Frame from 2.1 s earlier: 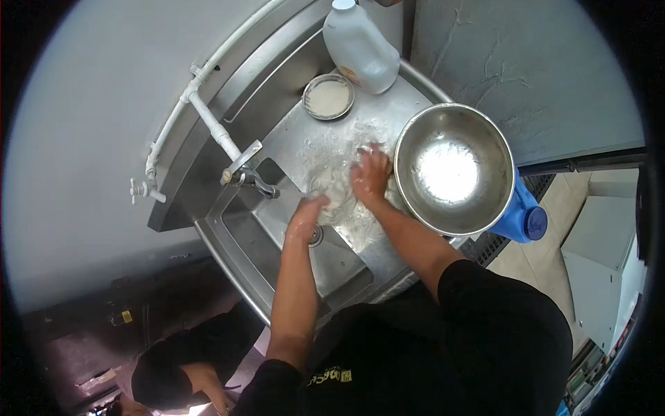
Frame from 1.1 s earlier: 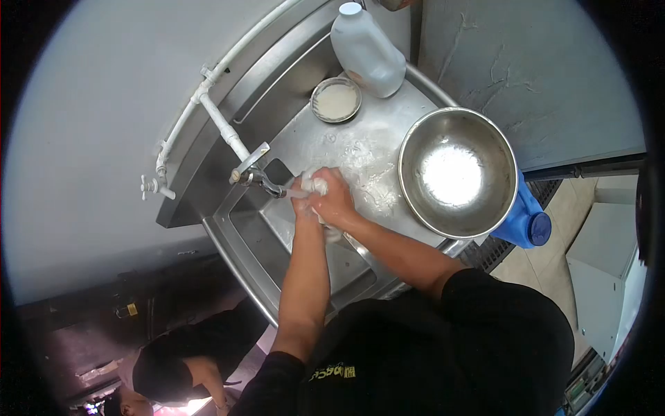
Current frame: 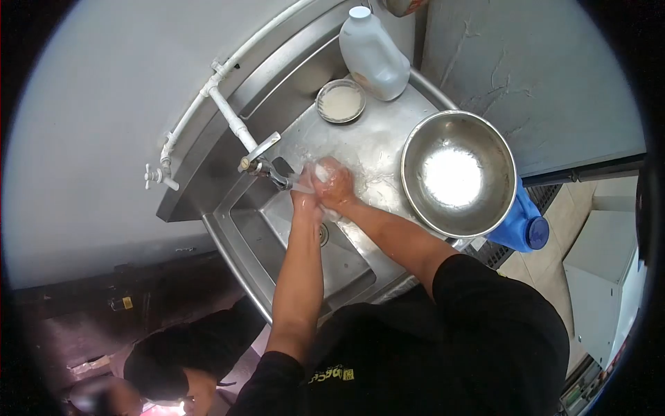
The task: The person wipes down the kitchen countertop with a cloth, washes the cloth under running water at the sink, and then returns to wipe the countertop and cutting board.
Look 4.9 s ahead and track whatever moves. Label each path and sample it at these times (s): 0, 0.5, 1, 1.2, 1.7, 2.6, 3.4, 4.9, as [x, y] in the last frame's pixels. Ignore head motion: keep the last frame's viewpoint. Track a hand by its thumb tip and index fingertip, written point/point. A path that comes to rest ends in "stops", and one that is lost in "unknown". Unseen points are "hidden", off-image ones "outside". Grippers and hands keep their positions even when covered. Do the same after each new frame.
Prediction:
white cloth: [322, 179] [333, 178] [354, 202] [310, 200] [332, 192] [312, 225] [344, 288] hidden
left hand: [306, 164]/[316, 165] [353, 198]/[335, 167] [351, 225]/[347, 197] [273, 195]/[292, 182] [307, 174]/[317, 167] [289, 221]/[299, 211] [358, 284]/[365, 281] [574, 220]/[568, 213]
right hand: [315, 165]/[322, 162] [326, 167]/[337, 166] [350, 169]/[334, 178] [321, 171]/[304, 180] [312, 147]/[305, 124] [310, 209]/[306, 199] [322, 326]/[320, 320] [575, 325]/[572, 326]

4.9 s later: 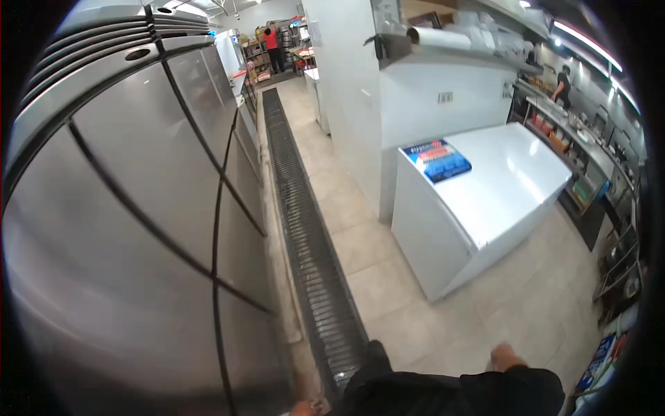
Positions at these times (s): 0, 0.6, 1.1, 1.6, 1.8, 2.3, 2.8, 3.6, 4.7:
white cloth: hidden [399, 232] [337, 141] [318, 117] [292, 100] [263, 71] [236, 70] [229, 94] [216, 99]
left hand: [317, 404]/[312, 401] [309, 200]/[305, 203] [282, 168]/[282, 174] [277, 106]/[276, 107] [278, 100]/[276, 101] [262, 71]/[262, 71] [223, 68]/[223, 69] [225, 95]/[223, 97] [223, 97]/[220, 98]
right hand: [490, 361]/[492, 360] [398, 229]/[399, 229] [356, 146]/[360, 150] [317, 114]/[321, 114] [290, 100]/[292, 100] [274, 76]/[275, 74] [239, 67]/[237, 69] [228, 94]/[223, 95] [213, 102]/[209, 103]

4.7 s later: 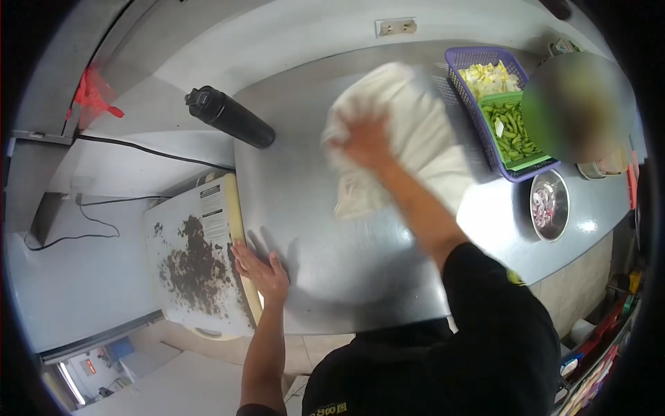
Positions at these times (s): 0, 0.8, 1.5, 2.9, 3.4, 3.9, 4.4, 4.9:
white cloth: [405, 140] [550, 275] [590, 234] [624, 198] [619, 224] hidden [632, 170] [631, 184]
cleaver with wooden handle: [637, 177] [637, 177] [637, 177] [637, 177] [637, 177] [637, 177] hidden [634, 155]
left hand: [274, 252]/[238, 243] [539, 240]/[529, 211] [572, 163]/[568, 163] [579, 190]/[576, 194] [602, 217]/[600, 216] unknown
right hand: [332, 145]/[338, 114] [531, 286]/[545, 265] [588, 214]/[593, 201] [619, 180]/[619, 168] [626, 218]/[625, 218] unknown

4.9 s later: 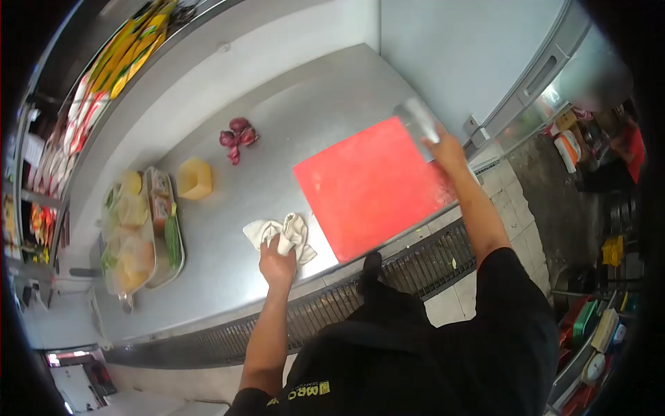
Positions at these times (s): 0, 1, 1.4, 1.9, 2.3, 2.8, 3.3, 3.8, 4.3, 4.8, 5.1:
white cloth: [281, 236] [272, 358] [369, 141] [345, 69] [318, 119] [259, 210] [212, 161] [256, 260] [233, 316] [286, 245] [317, 271]
cleaver with wooden handle: [418, 125] [343, 170] [381, 180] stops
empty yellow plastic container: [194, 179] [194, 179] [194, 179] [194, 179] [194, 179] [168, 230] [166, 247] [182, 183] stops
left hand: [289, 249]/[277, 235] [253, 361]/[256, 350] [374, 199]/[354, 165] [305, 213]/[279, 205] [221, 190]/[192, 185] [169, 237]/[164, 243] [161, 254]/[153, 253] [186, 203]/[170, 197] [287, 365]/[276, 364] [279, 362]/[275, 357] [305, 349]/[303, 341]
right hand: [419, 144]/[432, 126] [370, 214]/[369, 207] [387, 143]/[379, 122] [329, 70]/[339, 57] [328, 113]/[316, 97] [235, 242]/[220, 235] [172, 166]/[173, 152] [237, 278]/[229, 267] [211, 314]/[206, 310] [260, 257]/[258, 251] [319, 288]/[315, 284]

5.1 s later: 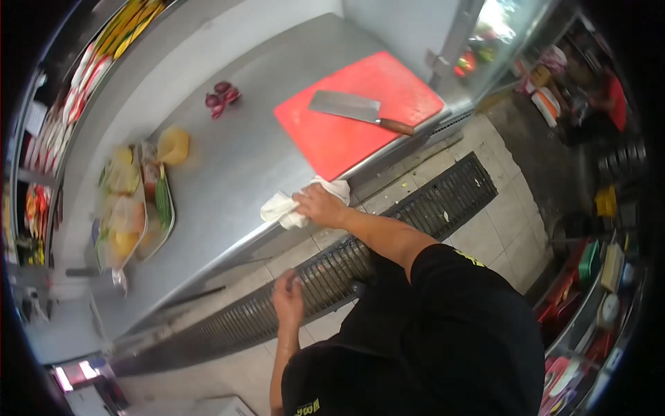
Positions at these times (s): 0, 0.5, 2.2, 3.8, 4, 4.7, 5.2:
white cloth: [303, 204] [462, 134] [239, 169] stops
left hand: [298, 283]/[295, 274] [313, 260]/[311, 253] unknown
right hand: [305, 212]/[300, 208] [460, 125]/[464, 121] unknown

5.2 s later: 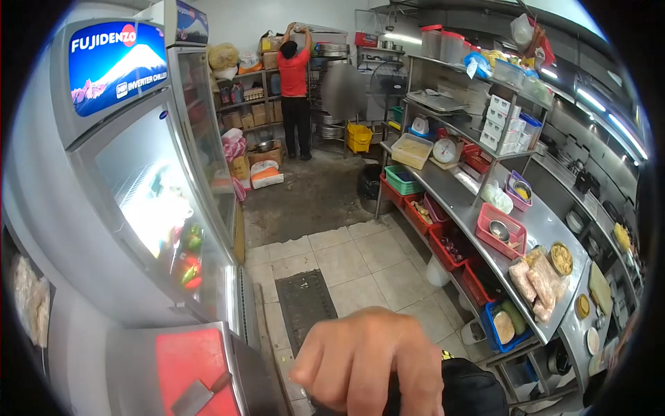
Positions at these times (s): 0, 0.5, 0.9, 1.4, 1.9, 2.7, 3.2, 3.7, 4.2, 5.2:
cleaver with wooden handle: [197, 396] [197, 396] [193, 400] [198, 402] [196, 399] [174, 395] [172, 391] stops

